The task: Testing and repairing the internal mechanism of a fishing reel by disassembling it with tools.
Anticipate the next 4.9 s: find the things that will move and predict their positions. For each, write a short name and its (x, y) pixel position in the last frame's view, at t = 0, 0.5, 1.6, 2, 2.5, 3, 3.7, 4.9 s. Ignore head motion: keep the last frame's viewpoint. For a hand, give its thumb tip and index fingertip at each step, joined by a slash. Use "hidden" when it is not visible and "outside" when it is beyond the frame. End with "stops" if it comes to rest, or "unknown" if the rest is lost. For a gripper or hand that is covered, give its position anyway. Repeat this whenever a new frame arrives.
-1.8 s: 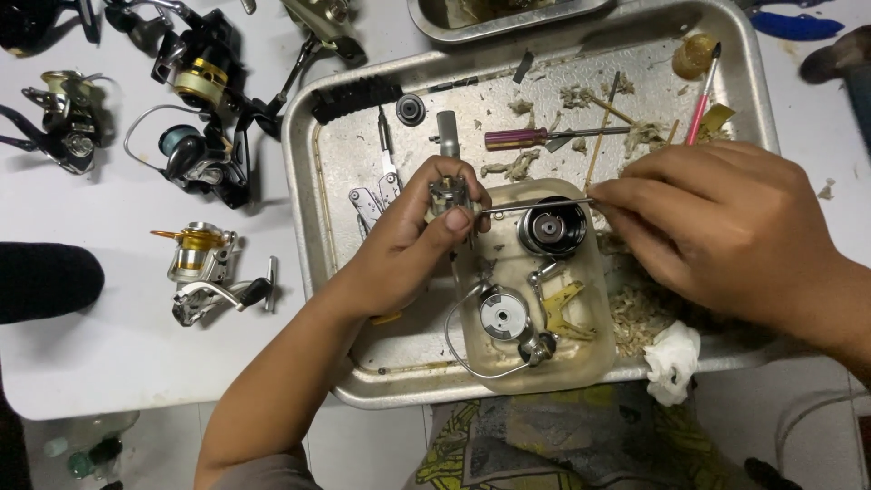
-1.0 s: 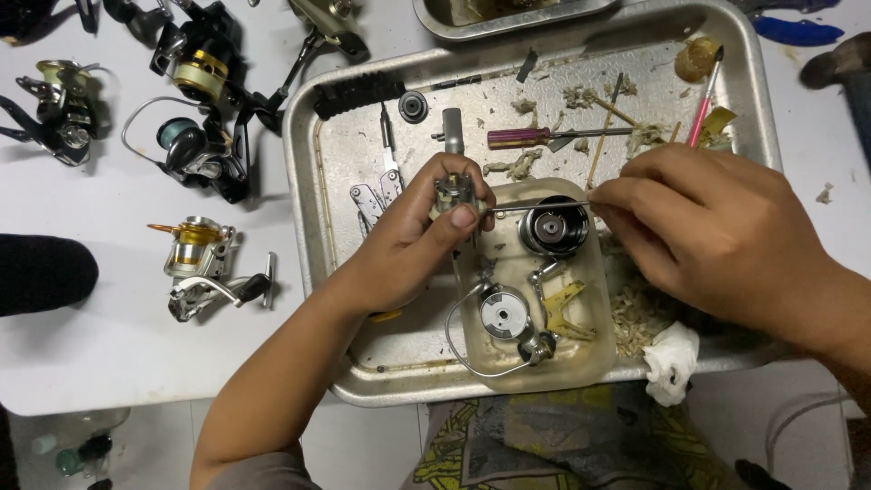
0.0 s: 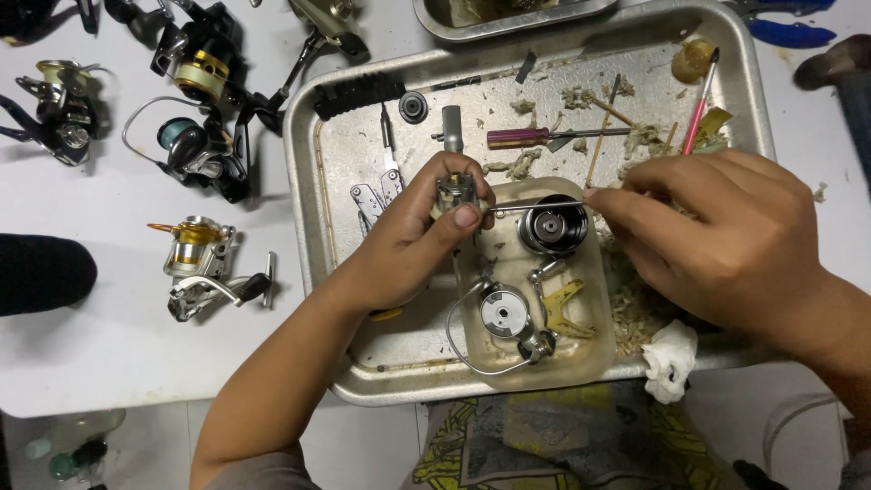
fishing reel body with metal foot: (456, 192) (455, 192) (455, 190) (450, 187) (451, 187) (408, 188) (390, 200) (400, 219)
long thin screwdriver: (572, 203) (577, 222) (563, 224) (564, 224) (568, 219) (603, 191) (553, 234) (544, 246)
left hand: (474, 210)/(485, 198) (474, 210)/(484, 200) (473, 209)/(485, 194) (469, 205)/(480, 192) (473, 206)/(483, 193) (458, 206)/(433, 185) (435, 226)/(433, 155) (447, 238)/(435, 216)
right hand: (594, 205)/(600, 198) (606, 224)/(606, 218) (585, 225)/(593, 219) (591, 218)/(591, 219) (589, 215)/(594, 217) (672, 223)/(627, 182) (624, 278)/(583, 243) (597, 270)/(534, 235)

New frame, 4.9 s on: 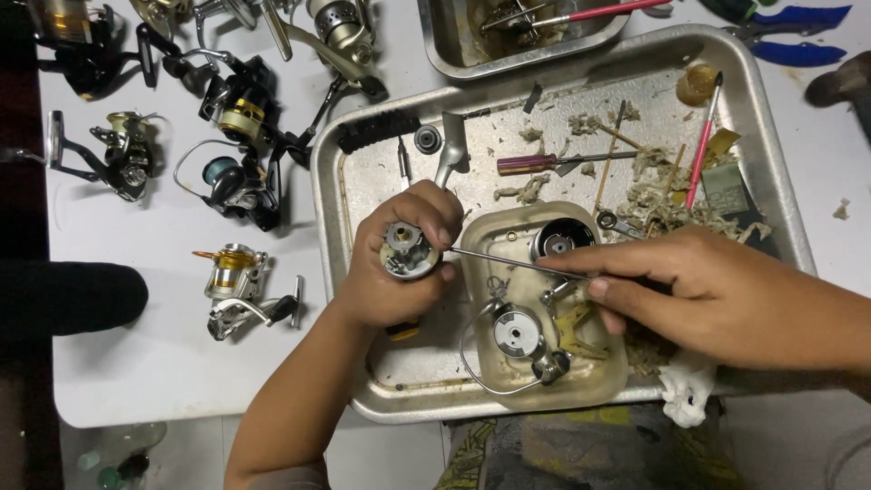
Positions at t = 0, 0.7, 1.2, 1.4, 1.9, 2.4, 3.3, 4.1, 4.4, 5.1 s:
fishing reel body with metal foot: (407, 249) (399, 255) (395, 254) (394, 253) (425, 232) (442, 220) (455, 225) stops
long thin screwdriver: (550, 269) (527, 261) (523, 258) (524, 256) (563, 252) (576, 241) (578, 242) (569, 241) (569, 244) (577, 241)
left hand: (452, 265)/(438, 246) (447, 259)/(421, 229) (444, 262)/(419, 212) (443, 258)/(418, 209) (475, 250)/(458, 188) (461, 249)/(477, 178) (485, 258)/(493, 188) (481, 262)/(489, 186) (482, 263)/(491, 186) (480, 257)/(486, 179)
right hand: (602, 293)/(541, 260) (589, 284)/(537, 257) (586, 283)/(538, 256) (567, 292)/(540, 251) (586, 260)/(590, 249) (598, 245)/(605, 240) (600, 244)/(607, 241) (600, 240)/(597, 240) (593, 253)/(586, 232) (614, 239)/(602, 238)

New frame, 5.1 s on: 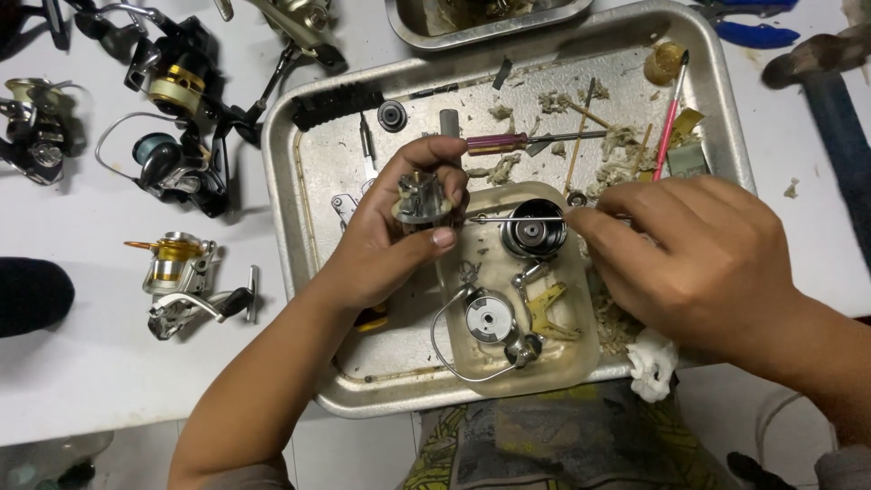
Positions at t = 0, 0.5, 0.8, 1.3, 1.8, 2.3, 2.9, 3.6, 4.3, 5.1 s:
fishing reel body with metal foot: (422, 199) (398, 187) (391, 189) (387, 195) (391, 195) (385, 208) (379, 194) (352, 180) (351, 173) (337, 170)
long thin screwdriver: (553, 219) (583, 195) (515, 208) (485, 212) (478, 214) (465, 225) (545, 192) (670, 88) (703, 82) (603, 105)
small gold reel cap: hidden hidden (417, 210) (417, 219) (420, 220) (413, 232) (538, 187) (684, 99) (596, 100) hidden
left hand: (454, 238)/(460, 154) (416, 220)/(433, 136) (398, 220)/(423, 134) (393, 223)/(429, 139) (400, 222)/(435, 142) (392, 235)/(439, 160) (381, 215)/(425, 132) (350, 200)/(380, 122) (349, 193)/(380, 119) (339, 184)/(368, 106)
right hand: (590, 216)/(579, 216) (617, 208)/(608, 193) (542, 219)/(531, 202) (508, 221)/(497, 206) (502, 223)/(488, 216) (489, 230)/(478, 223) (558, 191)/(546, 186) (708, 100)/(681, 98) (687, 91)/(727, 86) (603, 111)/(603, 107)

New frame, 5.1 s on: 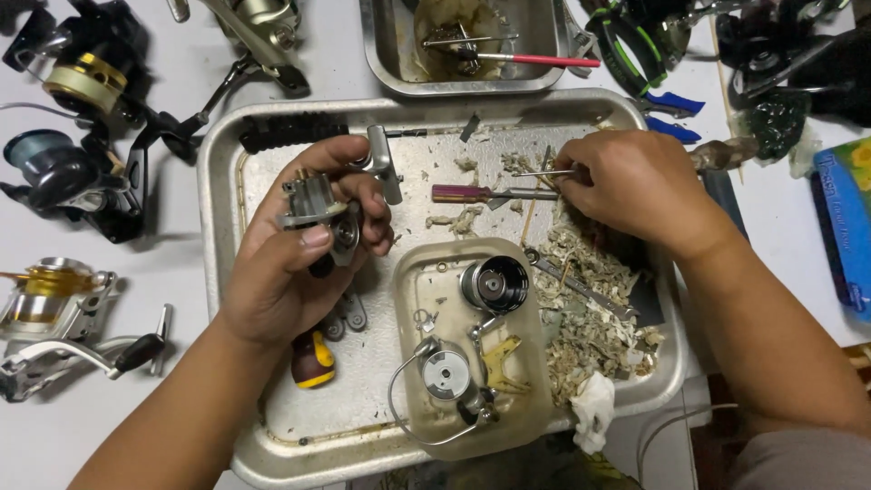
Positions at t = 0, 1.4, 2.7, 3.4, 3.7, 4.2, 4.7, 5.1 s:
fishing reel body with metal foot: (321, 218) (314, 218) (480, 187) (388, 200) (363, 196) (359, 200) (365, 205) (364, 214)
long thin screwdriver: (561, 171) (504, 402) (565, 122) (666, 75) (593, 166) (493, 248) (491, 242) (487, 245)
left hand: (327, 236)/(360, 151) (323, 239)/(355, 149) (369, 180)/(439, 147) (394, 227)/(405, 180) (379, 224)/(386, 166) (385, 223)/(394, 171) (391, 226)/(398, 184) (392, 227)/(399, 190)
right hand: (561, 177)/(560, 173) (485, 374)/(460, 355) (511, 192)/(502, 143) (683, 107)/(613, 30) (599, 224)/(555, 142) (540, 283)/(519, 249) (542, 276)/(518, 248) (536, 281)/(505, 246)

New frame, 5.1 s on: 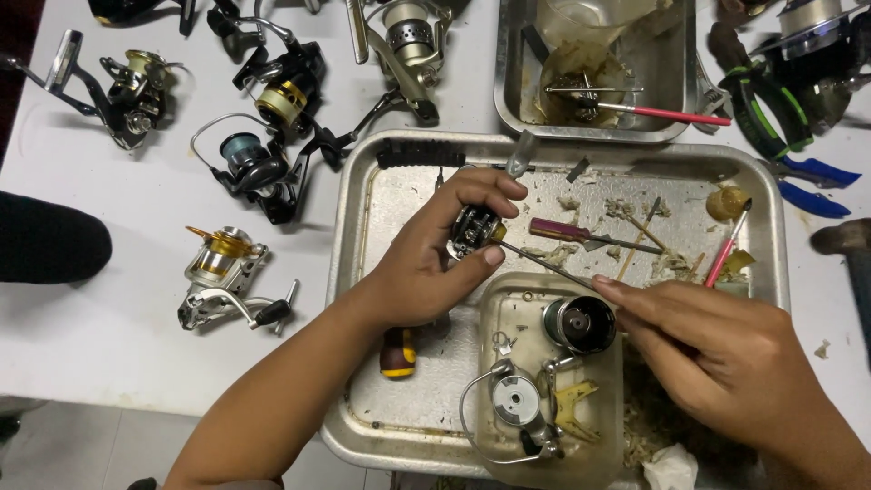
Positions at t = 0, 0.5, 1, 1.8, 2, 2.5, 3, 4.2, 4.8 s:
fishing reel body with metal foot: (475, 231) (476, 242) (478, 239) (476, 238) (476, 238) (484, 235) (483, 232) (484, 235) (490, 242)
long thin screwdriver: (578, 279) (574, 288) (576, 281) (587, 280) (592, 280) (593, 278) (596, 272) (609, 272) (610, 275)
right hand: (623, 324)/(597, 284) (615, 317)/(582, 285) (608, 307)/(596, 285) (616, 296)/(611, 276) (618, 287)/(616, 287) (617, 305)/(606, 278) (616, 275)/(622, 278) (629, 280)/(630, 264) (634, 281)/(640, 282)

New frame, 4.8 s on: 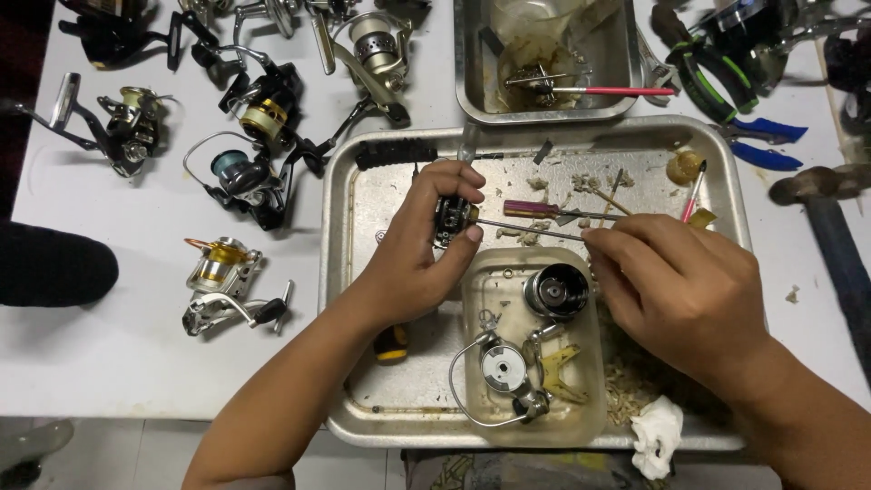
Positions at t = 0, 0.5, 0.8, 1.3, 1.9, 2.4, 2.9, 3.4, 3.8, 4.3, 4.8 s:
fishing reel body with metal foot: (455, 216) (455, 221) (448, 220) (443, 220) (445, 225) (441, 232) (445, 271) (451, 288) (454, 289) (453, 279) (452, 246)
long thin screwdriver: (569, 237) (567, 240) (570, 237) (548, 242) (545, 245) (540, 261) (532, 291) (539, 308) (540, 308) (527, 284) (551, 257)
left hand: (473, 229)/(476, 200) (475, 234)/(478, 203) (468, 239)/(475, 199) (462, 229)/(462, 200) (464, 233)/(468, 196) (464, 246)/(471, 206) (474, 284)/(481, 241) (474, 292)/(487, 264) (478, 291)/(489, 263) (481, 280)/(490, 249) (482, 252)/(482, 225)
right hand: (591, 239)/(595, 239) (584, 246)/(590, 240) (589, 239)/(592, 237) (576, 261)/(566, 242) (577, 263)/(561, 243) (581, 290)/(545, 256) (570, 315)/(527, 289) (578, 326)/(524, 314) (570, 326)/(522, 306) (569, 321)/(532, 279) (578, 282)/(562, 259)

